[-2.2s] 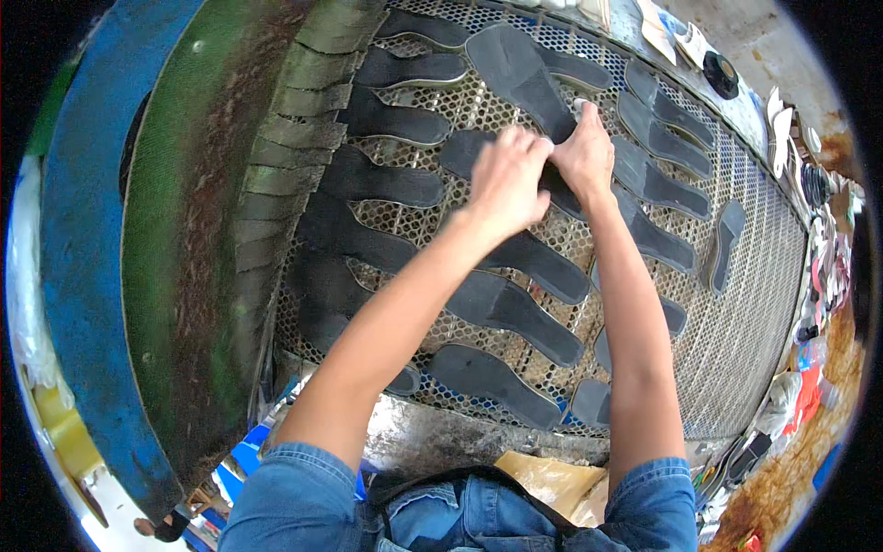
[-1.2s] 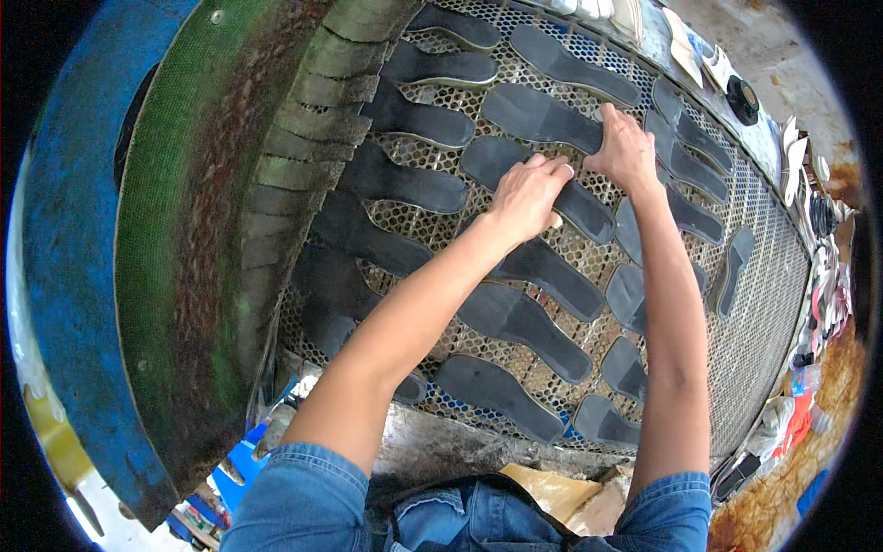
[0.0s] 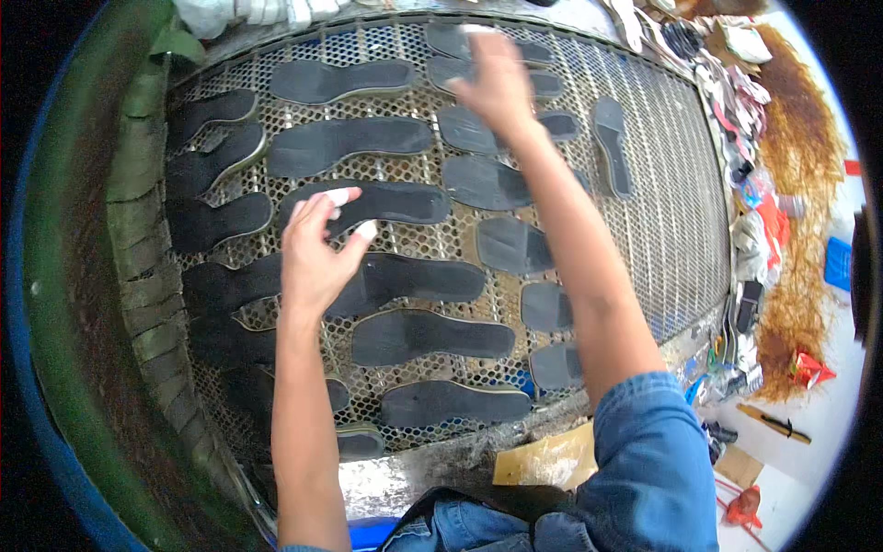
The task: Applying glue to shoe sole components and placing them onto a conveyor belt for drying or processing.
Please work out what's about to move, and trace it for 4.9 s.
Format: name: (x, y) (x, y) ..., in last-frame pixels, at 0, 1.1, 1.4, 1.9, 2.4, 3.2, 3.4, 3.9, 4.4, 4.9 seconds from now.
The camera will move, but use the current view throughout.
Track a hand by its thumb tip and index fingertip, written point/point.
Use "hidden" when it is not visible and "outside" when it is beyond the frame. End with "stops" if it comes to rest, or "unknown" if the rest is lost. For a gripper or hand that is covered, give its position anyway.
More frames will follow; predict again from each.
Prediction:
black shoe sole: (611, 145) (413, 18) (378, 25) (399, 30) (327, 46) (305, 46) (303, 48) (296, 21) (306, 53) (298, 56)
left hand: (359, 230)/(349, 195) (353, 96)/(354, 63) (359, 98)/(363, 64) (361, 101)/(362, 70) (361, 103)/(359, 76) (365, 102)/(363, 76) (365, 103)/(363, 77) (362, 101)/(362, 86) (364, 89)/(365, 80) (365, 99)/(360, 68)
right hand: (449, 84)/(468, 39) (488, 35)/outside (443, 40)/(439, 1) (466, 46)/(453, 11) (391, 50)/(384, 14) (364, 50)/(363, 7) (367, 49)/(364, 7) (356, 12)/outside (373, 48)/(359, 11) (370, 43)/(363, 7)

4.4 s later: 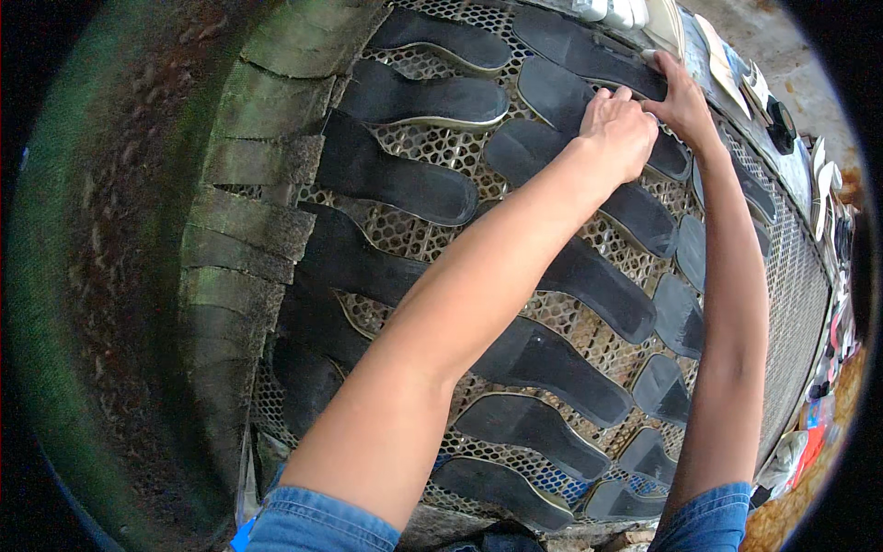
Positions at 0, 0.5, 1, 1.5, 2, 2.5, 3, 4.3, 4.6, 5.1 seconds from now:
black shoe sole: (586, 54) (582, 51) (638, 87) hidden hidden hidden hidden hidden hidden hidden
black shoe sole: (602, 117) (603, 118) (628, 151) hidden hidden hidden hidden hidden hidden hidden
black sole with green and cream underside: (624, 501) (624, 501) (624, 501) (624, 501) (624, 501) (624, 501) (691, 515) hidden hidden outside
left hand: (630, 141)/(632, 130) (625, 151)/(638, 115) (619, 99)/(603, 74) (553, 417)/(568, 392) (576, 541)/(589, 532) outside outside outside outside outside
right hand: (644, 96)/(650, 49) (651, 92)/(656, 48) (768, 280)/(777, 244) (729, 528)/(749, 502) outside (651, 507)/(683, 477) (712, 508)/(717, 479) outside outside outside

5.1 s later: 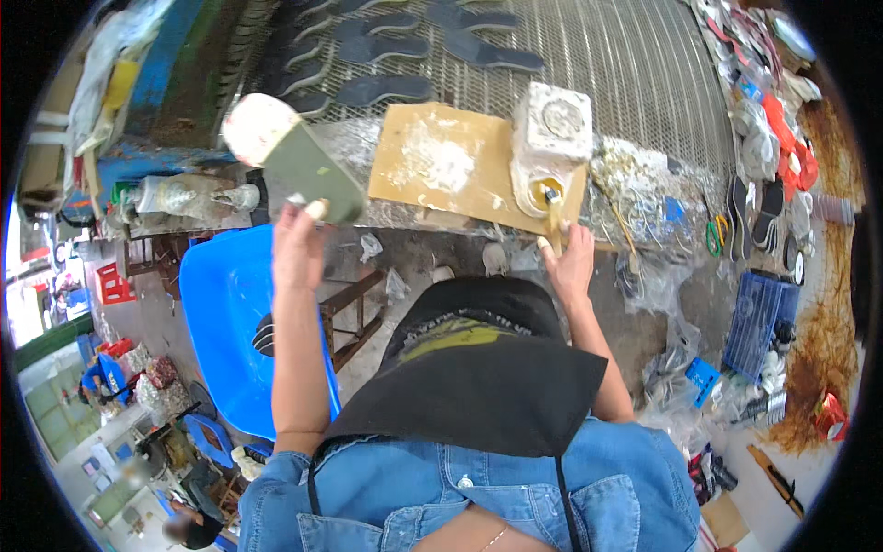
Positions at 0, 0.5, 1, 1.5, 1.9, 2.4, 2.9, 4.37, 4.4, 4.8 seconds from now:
black sole with green and cream underside: (292, 156) (358, 160) (341, 170) (348, 168) (366, 187) (371, 198) (398, 222) (467, 66) (469, 47) (509, 64)
wooden glue brush: (555, 221) (581, 224) (552, 209) (551, 232) (455, 234) (489, 180) (446, 207) (565, 228) stops
left hand: (315, 204)/(307, 185) (371, 240)/(357, 212) (340, 239)/(335, 217) (334, 246)/(333, 218) (335, 290)/(333, 243) (338, 310)/(336, 259) (360, 310)/(353, 267) (538, 111)/(519, 73) (539, 103)/(521, 68) (468, 217)/(460, 200)
right hand: (549, 241)/(566, 228) (577, 242)/(587, 232) (577, 232)/(577, 213) (566, 252)/(569, 235) (488, 255)/(488, 220) (516, 233)/(515, 207) (463, 229)/(453, 202) (598, 79)/(555, 80) (601, 66)/(561, 66) (558, 62)/(553, 50)

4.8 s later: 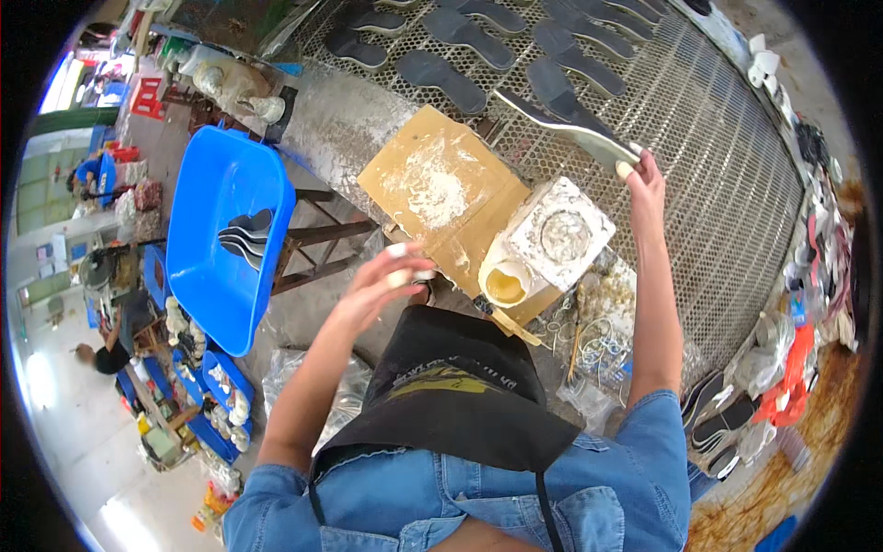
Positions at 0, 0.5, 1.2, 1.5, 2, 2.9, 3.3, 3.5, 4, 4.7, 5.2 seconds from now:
black sole with green and cream underside: (573, 132) (538, 142) stops
black sole with green and cream underside: (563, 97) (563, 97) (616, 94) (603, 93) (562, 107) stops
black sole with green and cream underside: (577, 58) (577, 58) (577, 58) (577, 58) (577, 58) (603, 51) (596, 50) (596, 48) (576, 65) (567, 64) (567, 64)
left hand: (406, 272)/(419, 245) (364, 281)/(370, 262) (364, 277)/(373, 261) (362, 281)/(370, 265) (350, 299)/(356, 286) (353, 297)/(360, 286) (351, 305)/(358, 293) (351, 306)/(358, 295) (348, 322)/(352, 312) (353, 349)/(345, 350) (240, 284)/(241, 267)
right hand: (620, 165)/(631, 145) (588, 184)/(609, 149) (656, 151)/(625, 139) (651, 148)/(620, 138) (587, 147)/(606, 123) (657, 105)/(631, 96) (651, 102)/(622, 93) (649, 99)/(619, 92) (594, 104)/(616, 83) (737, 181)/(740, 172) (424, 6)/outside

